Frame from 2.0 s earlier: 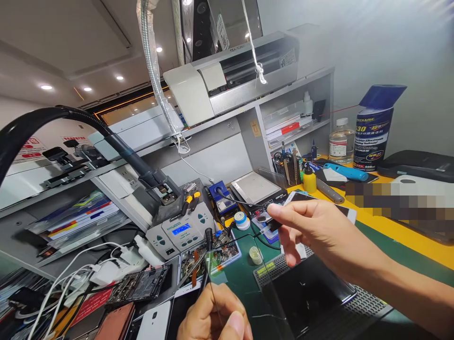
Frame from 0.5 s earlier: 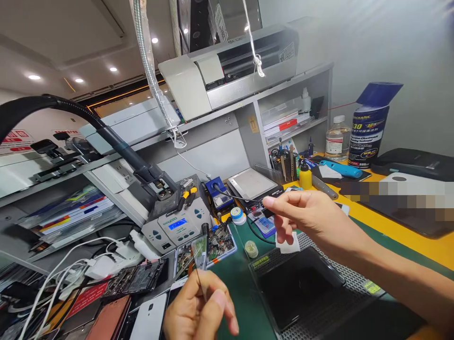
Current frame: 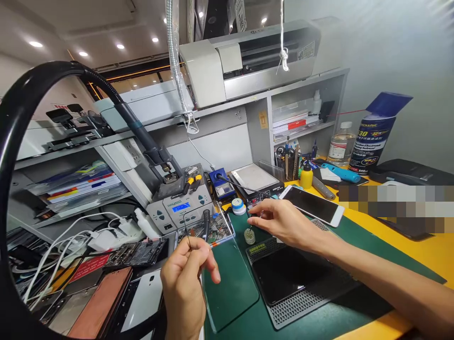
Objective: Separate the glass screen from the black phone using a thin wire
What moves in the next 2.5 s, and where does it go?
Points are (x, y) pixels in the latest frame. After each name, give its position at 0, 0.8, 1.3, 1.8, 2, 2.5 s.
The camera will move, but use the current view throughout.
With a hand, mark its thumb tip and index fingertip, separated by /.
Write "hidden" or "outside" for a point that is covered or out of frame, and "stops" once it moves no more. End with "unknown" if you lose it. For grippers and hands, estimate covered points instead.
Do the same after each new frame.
right hand: (249, 219)/(249, 218) (245, 230)/(241, 225) (245, 222)/(243, 220) (247, 221)/(245, 218) stops

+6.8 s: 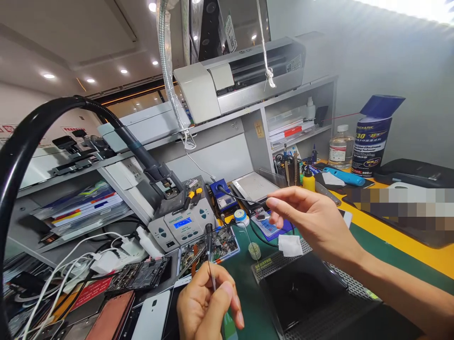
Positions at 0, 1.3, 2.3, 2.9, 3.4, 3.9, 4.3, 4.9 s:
clear glass screen panel with black rim: (214, 270) (201, 238) (224, 234) (203, 259) (194, 266) (198, 257) (183, 253) (186, 252)
small black cap with applicator brush: (270, 205) (246, 244) (250, 239) (267, 232) (271, 204) (269, 206) (259, 228) (252, 236)
left hand: (231, 276)/(232, 293) (190, 257)/(188, 252) (210, 261)/(213, 251) (206, 256)/(211, 267) (188, 252)/(188, 258) (199, 253)/(200, 251) (183, 262)/(183, 263) (190, 263)/(189, 264)
right hand: (268, 203)/(267, 201) (245, 245)/(243, 249) (248, 241)/(254, 256) (265, 230)/(275, 239) (272, 196)/(270, 199) (266, 207)/(267, 205) (254, 234)/(254, 231) (253, 239)/(247, 237)

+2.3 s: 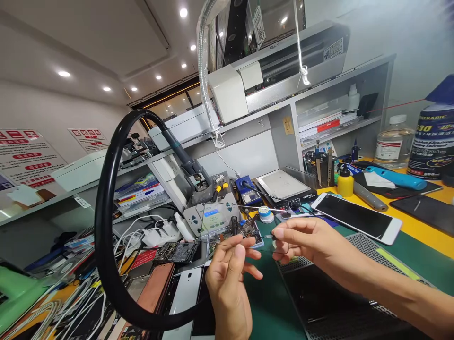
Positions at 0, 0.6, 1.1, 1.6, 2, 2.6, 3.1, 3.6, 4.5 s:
clear glass screen panel with black rim: (252, 225) (234, 244) (226, 248) (228, 242) (216, 237) (219, 236) stops
small black cap with applicator brush: (277, 232) (295, 228) (300, 203) (297, 204) (285, 225) (278, 231) (276, 235) (276, 230) (277, 224)
left hand: (240, 245)/(242, 239) (236, 242)/(241, 251) (221, 236)/(220, 241) (229, 239)/(230, 238) (217, 244)/(215, 245) (222, 245)/(221, 246) stops
right hand: (275, 233)/(280, 247) (292, 225)/(303, 235) (301, 195)/(299, 198) (294, 205)/(294, 204) (280, 229)/(280, 227) (279, 234)/(272, 232) (276, 240)/(265, 230) (274, 235)/(270, 233) (274, 228)/(272, 226)

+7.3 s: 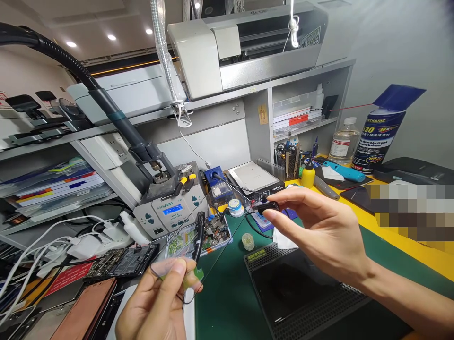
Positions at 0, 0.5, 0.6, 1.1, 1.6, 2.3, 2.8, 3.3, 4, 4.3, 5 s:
clear glass screen panel with black rim: (200, 242) (200, 243) (201, 243) (200, 244) (200, 243) (200, 244) (200, 243) (200, 244) (190, 238) stops
small black cap with applicator brush: (265, 208) (266, 209) (265, 210) (265, 210) (264, 211) (260, 211) (257, 212) (262, 211) (248, 233) (230, 280) (220, 283)
left hand: (181, 260)/(180, 267) (181, 256)/(184, 264) (180, 256)/(185, 261) (178, 256)/(184, 264) (180, 254)/(182, 265) (180, 256)/(183, 262) (180, 259)/(181, 265) (178, 259)/(180, 265) (178, 254)/(181, 259) (182, 256)/(185, 259) (188, 257)/(188, 261)
right hand: (265, 214)/(268, 201) (267, 217)/(270, 202) (266, 221)/(270, 205) (266, 220)/(269, 204) (265, 220)/(269, 206) (263, 222)/(265, 207) (261, 221)/(263, 206) (265, 220)/(267, 207) (251, 242)/(253, 231) (239, 292)/(236, 281) (229, 285)/(224, 289)

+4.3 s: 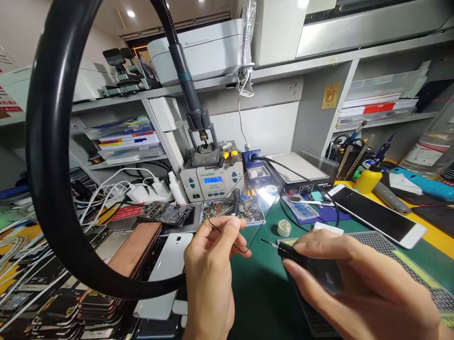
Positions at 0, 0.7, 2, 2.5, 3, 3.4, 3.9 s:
small black cap with applicator brush: (289, 252) (283, 252) (331, 196) (296, 209) (289, 216) (290, 211) (295, 207)
left hand: (238, 218)/(236, 222) (244, 221)/(239, 225) (238, 214)/(232, 217) (237, 216)/(228, 213) (240, 217)/(229, 217) (240, 217)/(230, 218) (241, 217)/(232, 220)
right hand: (296, 267)/(303, 255) (290, 257)/(292, 257) (325, 200)/(335, 198) (297, 212)/(290, 208) (292, 221)/(282, 216) (292, 215)/(283, 209) (292, 208)/(290, 207)

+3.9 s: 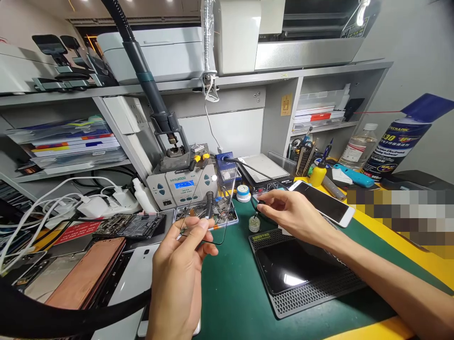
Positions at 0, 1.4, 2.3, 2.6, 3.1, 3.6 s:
small black cap with applicator brush: (260, 203) (250, 228) (252, 227) (251, 227) (253, 229) (254, 226)
left hand: (208, 219)/(200, 223) (215, 222)/(204, 227) stops
right hand: (258, 205)/(257, 204) (254, 239)/(255, 224) (254, 238)/(256, 223) (253, 237)/(254, 223) (256, 239)/(256, 225) (255, 233)/(256, 220)

